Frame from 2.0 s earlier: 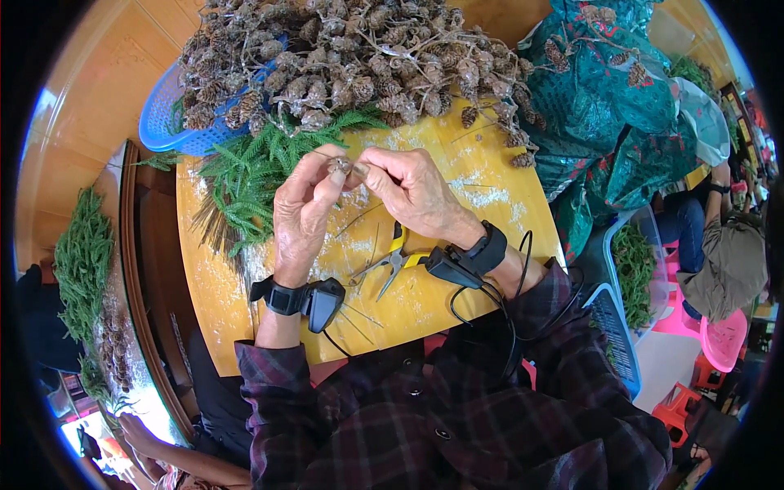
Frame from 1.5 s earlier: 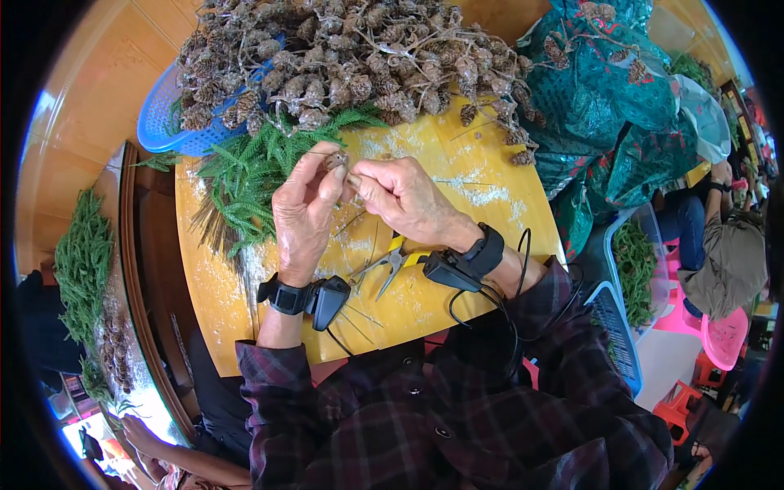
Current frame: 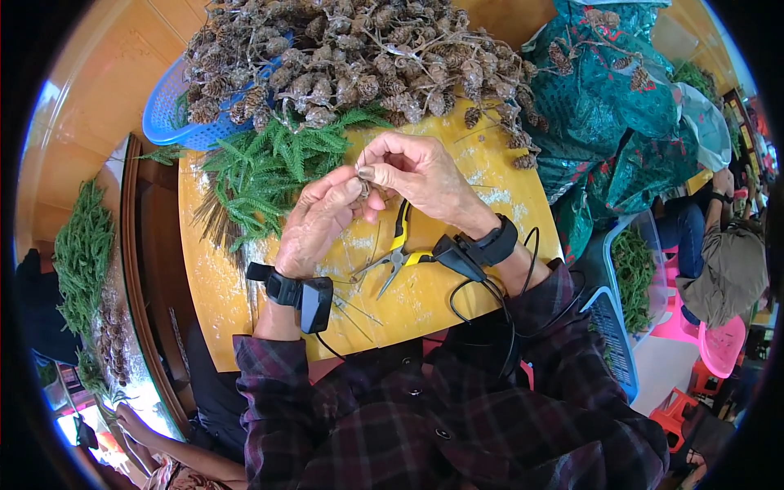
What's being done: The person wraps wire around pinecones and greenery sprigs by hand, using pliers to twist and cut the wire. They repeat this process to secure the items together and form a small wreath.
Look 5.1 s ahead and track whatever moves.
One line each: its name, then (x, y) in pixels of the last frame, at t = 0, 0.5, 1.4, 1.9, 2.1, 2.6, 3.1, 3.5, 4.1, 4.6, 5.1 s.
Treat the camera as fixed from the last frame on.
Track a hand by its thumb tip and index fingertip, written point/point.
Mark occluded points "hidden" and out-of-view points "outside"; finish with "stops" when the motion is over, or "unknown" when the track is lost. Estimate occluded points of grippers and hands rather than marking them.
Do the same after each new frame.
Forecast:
small brown pinecone with wire: (361, 189) (364, 202) (355, 200) (360, 215) (365, 211) (372, 182) (372, 196) (355, 175) (376, 172) (393, 170) (408, 142)
left hand: (352, 181)/(375, 180) (345, 189)/(379, 192) (338, 187)/(371, 186) (346, 195)/(373, 201) (351, 195)/(377, 202) (380, 187)/(381, 177) (367, 193)/(383, 198) (362, 186)/(361, 167) (364, 177)/(358, 183) (333, 176)/(342, 194) (296, 160)/(302, 164)
right hand: (366, 172)/(364, 170) (374, 176)/(373, 173) (364, 184)/(361, 181) (372, 204)/(362, 200) (375, 199)/(368, 195) (379, 167)/(381, 164) (371, 172)/(372, 168) (367, 155)/(357, 142) (374, 188)/(378, 187) (386, 151)/(389, 163) (418, 112)/(418, 125)

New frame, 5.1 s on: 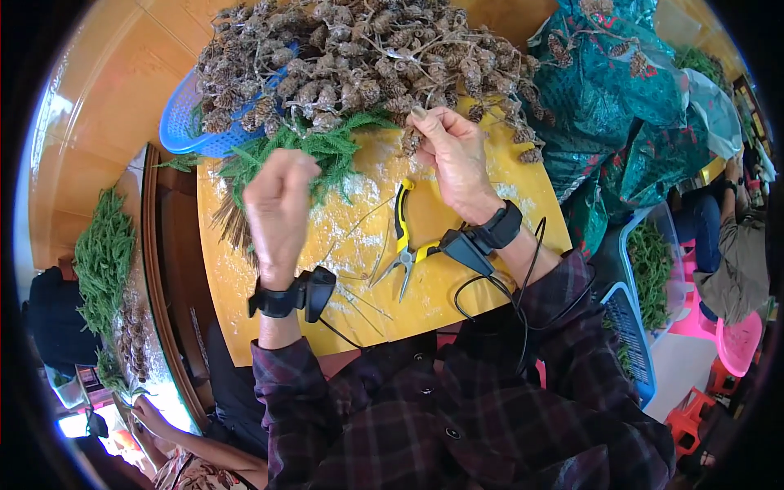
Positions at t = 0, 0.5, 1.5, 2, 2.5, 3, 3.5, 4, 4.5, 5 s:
small brown pinecone with wire: (410, 142) (401, 152) (396, 182) (374, 202) (353, 197) (380, 187) (380, 188) (385, 181) (381, 201) (401, 143)
green conifer sprig: hidden hidden (349, 185) (347, 214) (342, 196) (351, 189) (350, 193) (344, 200) (334, 188) (331, 182)
left hand: (302, 165)/(309, 168) (333, 191)/(327, 173) (313, 166)/(332, 151) (340, 180)/(348, 163) (328, 174)/(327, 157) (337, 182)/(339, 162) (322, 177)/(338, 165) (303, 166)/(322, 166) (294, 171)/(309, 165) (296, 171)/(307, 154)
right hand: (418, 113)/(419, 125) (407, 122)/(404, 130) (391, 151)/(388, 161) (372, 196)/(366, 198) (372, 188)/(368, 185) (376, 168)/(371, 171) (379, 161)/(372, 165) (387, 146)/(376, 156) (385, 160)/(376, 177) (409, 121)/(395, 136)

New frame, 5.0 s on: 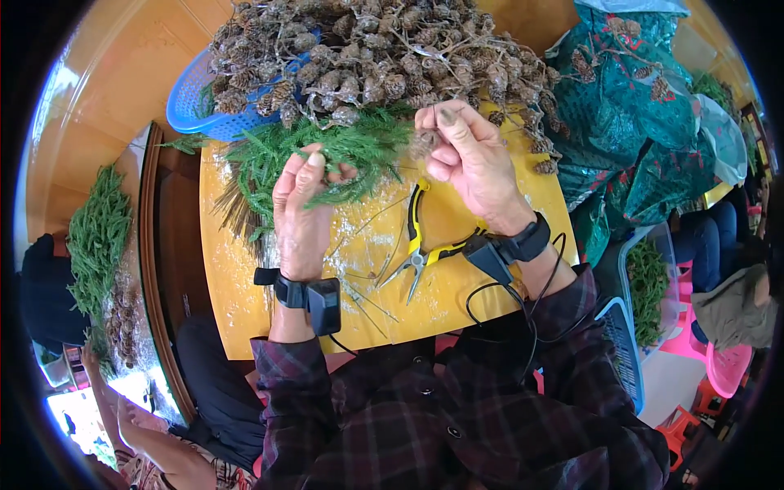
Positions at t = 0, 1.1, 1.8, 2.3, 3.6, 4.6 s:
small brown pinecone with wire: (425, 142) hidden (399, 200) (406, 211) hidden (399, 227)
green conifer sprig: (347, 175) (369, 200) (374, 202) (384, 212) hidden (395, 211)
left hand: (312, 161)/(323, 145) (361, 178)/(354, 164) (371, 183)/(373, 181) (387, 198)/(389, 187) (394, 196)/(392, 187) (385, 206)/(394, 197)
right hand: (435, 120)/(420, 134) (386, 180)/(390, 177) (398, 172)/(384, 165) (397, 184)/(385, 175) (393, 174)/(409, 180) (394, 183)/(390, 183)

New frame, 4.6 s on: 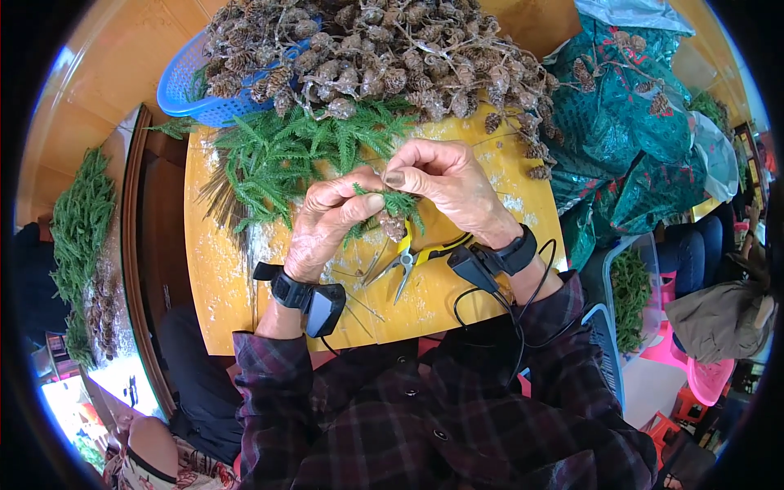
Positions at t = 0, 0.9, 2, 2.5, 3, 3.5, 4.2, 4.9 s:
small brown pinecone with wire: (392, 224) (384, 228) (379, 261) (376, 244) (372, 242) (326, 188) (354, 191) (380, 205)
green conifer sprig: (390, 208) (382, 215) (393, 245) (390, 231) (395, 232) (342, 177) (363, 182) (376, 193)
yellow-handled needle-nose pliers: (407, 260) (407, 260) (407, 260) (407, 260) (407, 260) (407, 260) (427, 229) (458, 193)
left hand: (380, 202)/(389, 194) (380, 204)/(382, 201) (373, 227)/(383, 218) (368, 212)/(379, 206) (375, 211)/(387, 203) (311, 160)/(323, 148) (335, 163)/(346, 156) (363, 179)/(371, 170)
right hand: (390, 179)/(386, 179) (384, 197)/(380, 190) (382, 219)/(388, 207) (398, 177)/(397, 183) (384, 203)/(399, 193) (413, 214)/(418, 188) (463, 277)/(447, 212) (472, 213)/(487, 190)

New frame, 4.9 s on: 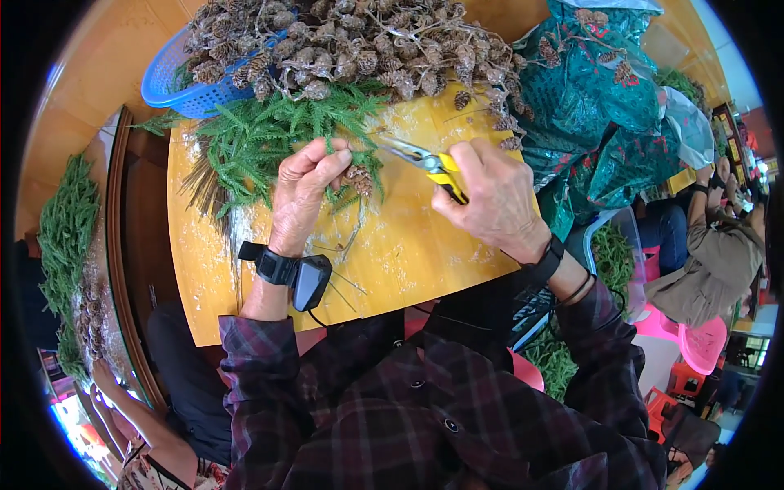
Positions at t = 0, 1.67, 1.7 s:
yellow-handled needle-nose pliers: (431, 163) (410, 165) (410, 166)
left hand: (341, 155)/(348, 148) (356, 168)/(358, 157) (355, 169)/(358, 156)
right hand: (446, 183)/(459, 160) (424, 184)/(443, 165) (423, 186)/(443, 167)

